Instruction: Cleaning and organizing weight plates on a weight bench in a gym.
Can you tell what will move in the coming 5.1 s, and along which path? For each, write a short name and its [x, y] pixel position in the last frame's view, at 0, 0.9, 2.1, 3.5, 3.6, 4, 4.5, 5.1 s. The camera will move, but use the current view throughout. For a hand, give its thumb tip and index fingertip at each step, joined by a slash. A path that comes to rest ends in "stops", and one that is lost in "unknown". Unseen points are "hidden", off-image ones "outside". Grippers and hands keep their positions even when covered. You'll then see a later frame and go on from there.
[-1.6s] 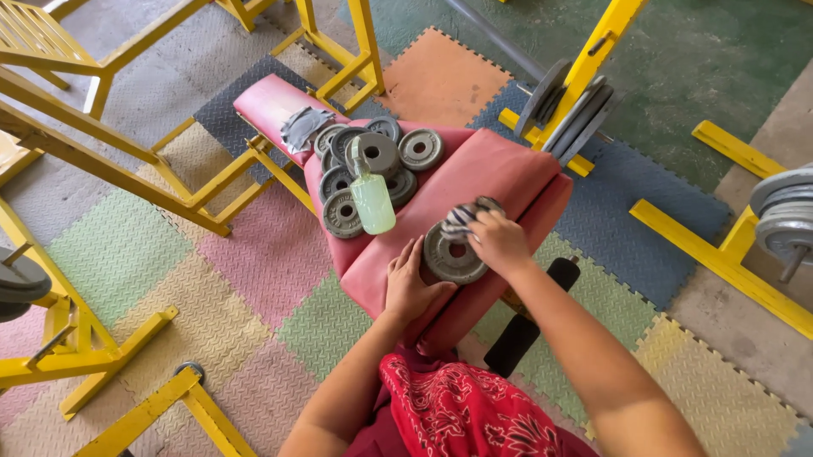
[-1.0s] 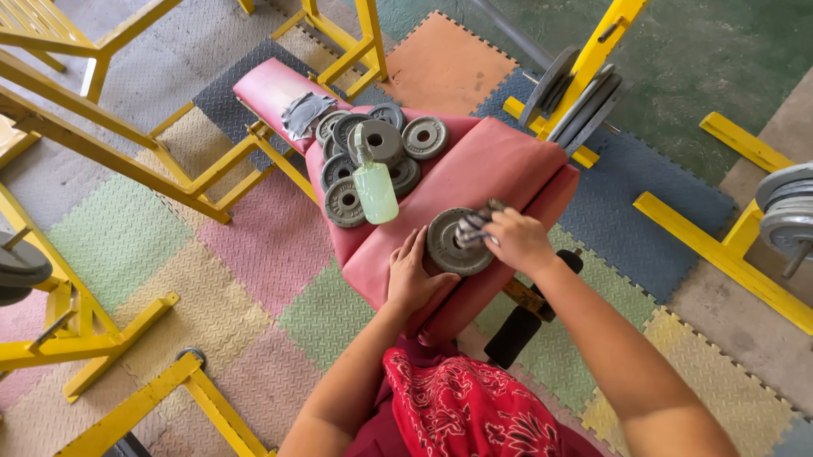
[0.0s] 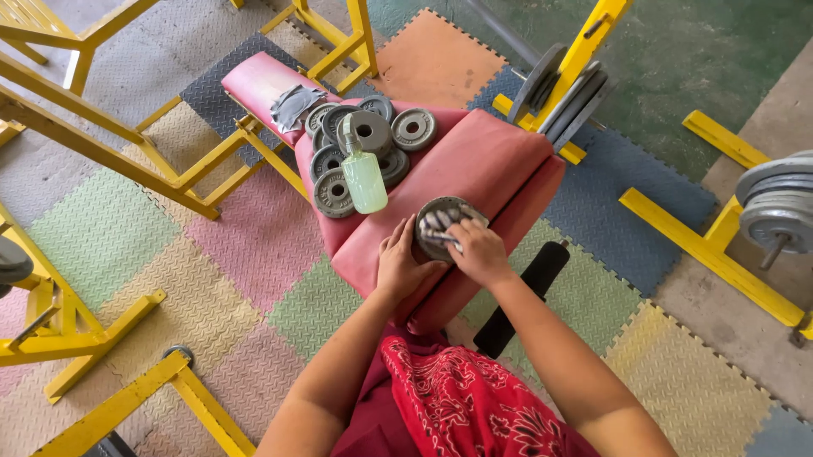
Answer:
gray weight plate: [447, 228] [450, 224] [452, 225] [435, 229] [432, 229] [431, 228] [432, 230] [439, 232]
striped cloth: [447, 225] [432, 215] [505, 229] [451, 199] [433, 202] [455, 230] [427, 202] [455, 205]
left hand: [444, 267]/[411, 214] [441, 262]/[412, 215] [451, 264]/[426, 210] [400, 212]/[408, 224] [396, 213]/[408, 232] [400, 216]/[413, 226] [394, 215]/[416, 228] [399, 220]/[418, 231]
right hand: [447, 244]/[449, 235] [427, 236]/[430, 227] [504, 232]/[500, 225] [430, 216]/[437, 211] [416, 219]/[422, 216] [455, 252]/[460, 249] [417, 219]/[416, 214] [458, 220]/[463, 216]

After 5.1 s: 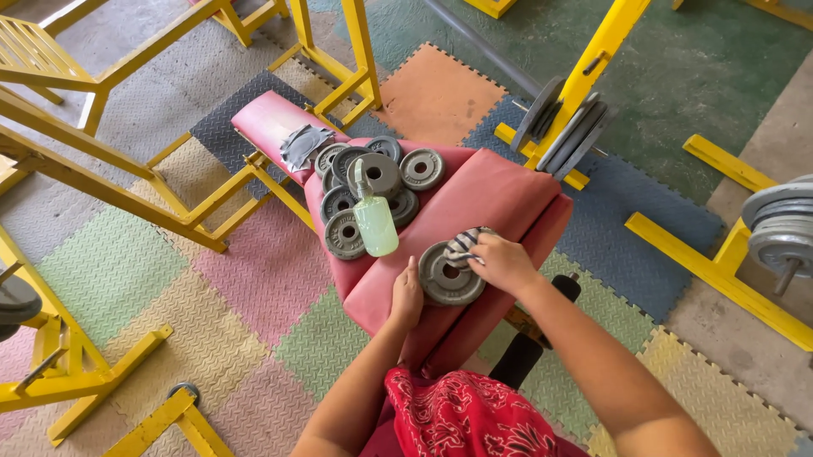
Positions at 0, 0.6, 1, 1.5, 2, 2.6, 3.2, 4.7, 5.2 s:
striped cloth: [467, 246] [450, 285] [464, 241] [462, 283] [437, 252] [463, 239] [457, 280] [472, 290] [477, 210]
right hand: [471, 262]/[476, 257] [453, 303]/[453, 295] [458, 259]/[464, 252] [462, 304]/[465, 297] [429, 274]/[431, 270] [459, 256]/[464, 251] [464, 296]/[464, 290] [477, 308]/[472, 297] [464, 236]/[478, 203]

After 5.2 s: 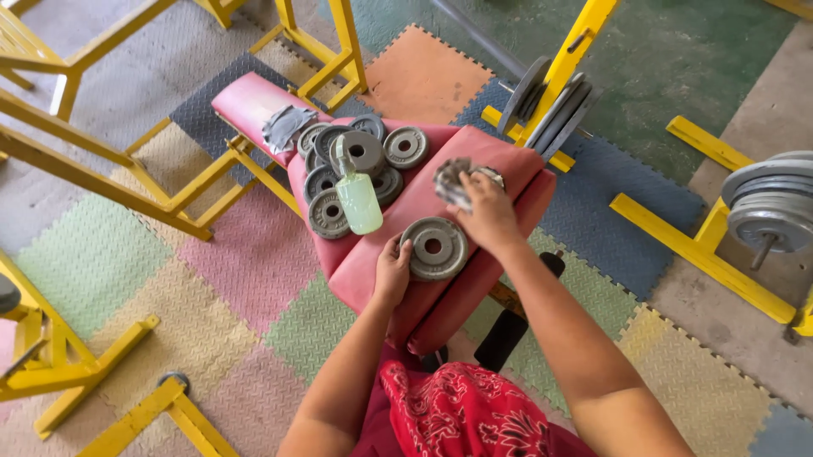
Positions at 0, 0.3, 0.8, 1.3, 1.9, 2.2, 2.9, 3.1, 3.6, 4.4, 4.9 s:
gray weight plate: [433, 248] [435, 245] [436, 250] [430, 259] [415, 382] [474, 414] outside outside [747, 386] [782, 202] [796, 122]
left hand: [409, 240]/[410, 232] [411, 240]/[411, 230] [414, 245]/[416, 236] [408, 255]/[412, 250] [399, 367]/[409, 351] [458, 396]/[466, 380] outside outside [736, 367]/[725, 347] [777, 199]/[757, 183] [807, 119]/[783, 108]
right hand: [449, 208]/[463, 175] [445, 262]/[473, 237] [456, 267]/[475, 249] [451, 271]/[463, 258] [448, 399]/[443, 379] [509, 442]/[500, 416] outside outside [788, 417]/[763, 394] [805, 201]/[778, 194] [800, 116]/[774, 118]

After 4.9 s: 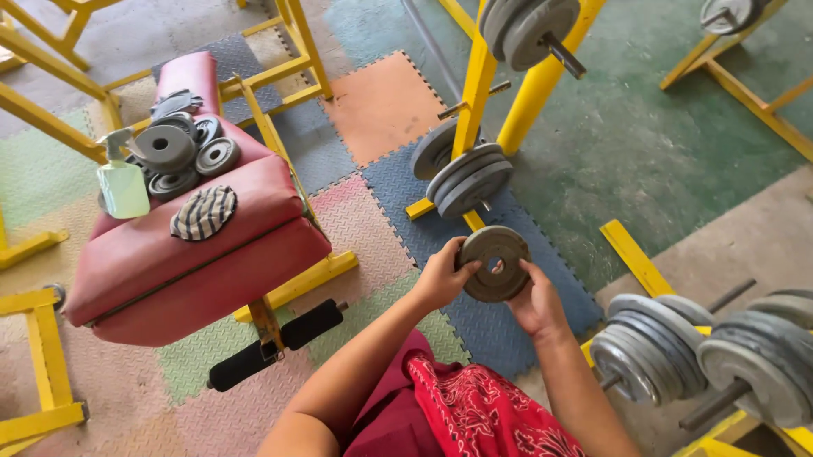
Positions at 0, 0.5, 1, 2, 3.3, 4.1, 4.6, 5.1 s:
gray weight plate: [495, 264] [525, 179] [578, 97] [564, 26] outside hidden hidden hidden
left hand: [480, 263]/[472, 242] [511, 175]/[505, 154] [562, 97]/[558, 75] [551, 41]/outside [455, 109]/[416, 78] [297, 303]/[236, 294] [191, 384]/[122, 388] [56, 404]/outside
right hand: [525, 261]/[508, 252] [561, 176]/[543, 170] [626, 86]/[597, 86] [592, 17]/[585, 11] [467, 108]/[459, 63] [309, 291]/[263, 261] [189, 369]/[125, 361] [62, 362]/[16, 345]

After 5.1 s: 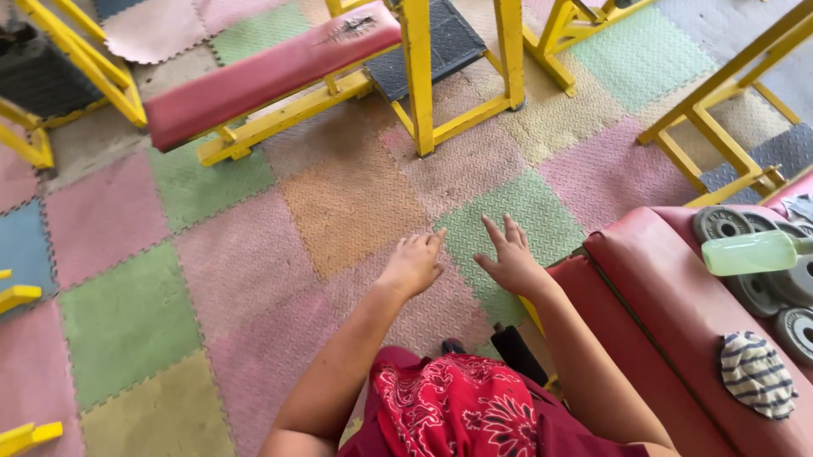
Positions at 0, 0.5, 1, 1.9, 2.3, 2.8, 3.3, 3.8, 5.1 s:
pale green spray bottle: [758, 253] [758, 253] [758, 253] [750, 224] [732, 228] [739, 191] [691, 181] [712, 205] [684, 185]
smooth gray weight plate: [795, 271] [795, 271] [795, 271] [795, 271] [795, 271] [795, 271] [795, 271] [790, 220] [781, 183]
left hand: [441, 269]/[440, 228] [445, 181]/[460, 130] [512, 192]/[549, 172] [694, 169]/[736, 165] [729, 203]/[747, 210] [709, 229]/[722, 227] [727, 211]/[749, 211] [779, 229]/[780, 231] [758, 194]/[780, 203]
right hand: [475, 259]/[484, 218] [497, 195]/[532, 173] [605, 255]/[663, 259] [761, 209]/outside [760, 214]/[790, 238] [763, 200]/[781, 209] [722, 194]/[731, 205] [747, 213]/[745, 220] [716, 201]/[716, 203]

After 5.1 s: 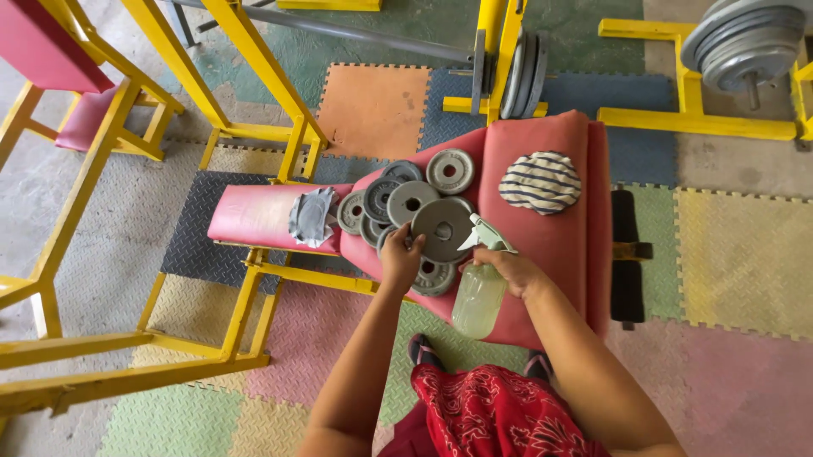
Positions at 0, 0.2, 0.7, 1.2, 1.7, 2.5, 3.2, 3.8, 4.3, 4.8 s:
striped cloth: [540, 183] [540, 183] [540, 183] [540, 183] [540, 183] [540, 183] [540, 183] [530, 181] [530, 233] [545, 258]
pale green spray bottle: [480, 286] [530, 300] [621, 330] [616, 321] [661, 300] [460, 236] [461, 241] [456, 253] [472, 257] [472, 257]
smooth gray weight plate: [443, 231] [495, 247] [590, 285] [562, 277] [560, 261] [560, 261] [560, 261] [560, 261] [561, 264] [568, 269]
left hand: [422, 237]/[414, 221] [467, 252]/[456, 236] [554, 286]/[543, 273] [532, 281]/[518, 274] [517, 278]/[502, 268] [435, 267]/[429, 252] [452, 275]/[442, 249] [494, 267]/[476, 243] [589, 294]/[524, 260] [593, 293]/[520, 262]
right hand: [475, 256]/[471, 255] [533, 273]/[523, 269] [638, 314]/[615, 300] [620, 316]/[595, 285] [683, 306]/[644, 253] [440, 206]/[450, 191] [443, 219]/[450, 201] [528, 205]/[524, 178] [563, 269]/[554, 254] [572, 273]/[561, 247]

